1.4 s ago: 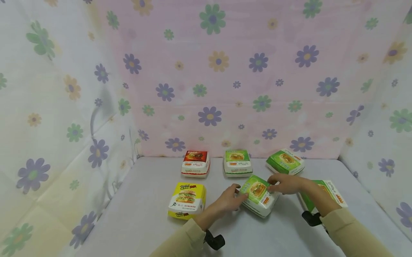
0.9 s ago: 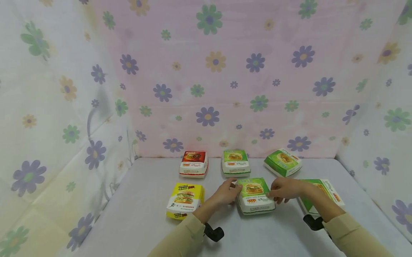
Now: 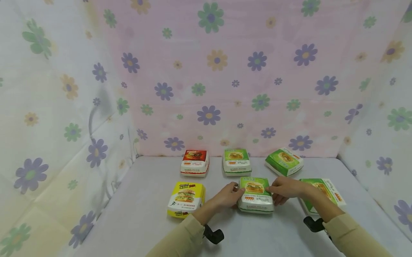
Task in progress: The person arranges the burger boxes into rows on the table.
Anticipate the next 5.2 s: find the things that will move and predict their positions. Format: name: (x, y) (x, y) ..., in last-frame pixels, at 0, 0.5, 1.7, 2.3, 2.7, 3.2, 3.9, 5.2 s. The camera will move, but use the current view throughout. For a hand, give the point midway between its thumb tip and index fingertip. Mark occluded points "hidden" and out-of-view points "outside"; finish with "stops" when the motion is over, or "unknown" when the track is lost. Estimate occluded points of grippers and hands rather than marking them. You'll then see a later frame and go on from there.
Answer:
green and white burger box: (256, 195) (250, 197) (239, 202) stops
left hand: (238, 188) (233, 190) (223, 195) (222, 189) (228, 180) (244, 176) (261, 171) (267, 165)
right hand: (263, 194) (257, 196) (248, 201) (257, 194) (267, 192) (279, 186) (290, 174) unknown

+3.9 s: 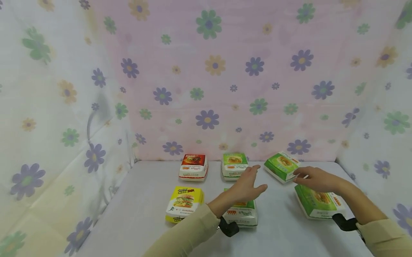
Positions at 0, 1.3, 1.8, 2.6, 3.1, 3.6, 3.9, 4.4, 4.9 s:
left hand: (259, 175) (266, 169) (269, 172) (263, 168) (265, 171) (263, 170) (260, 167) (267, 173) (268, 174)

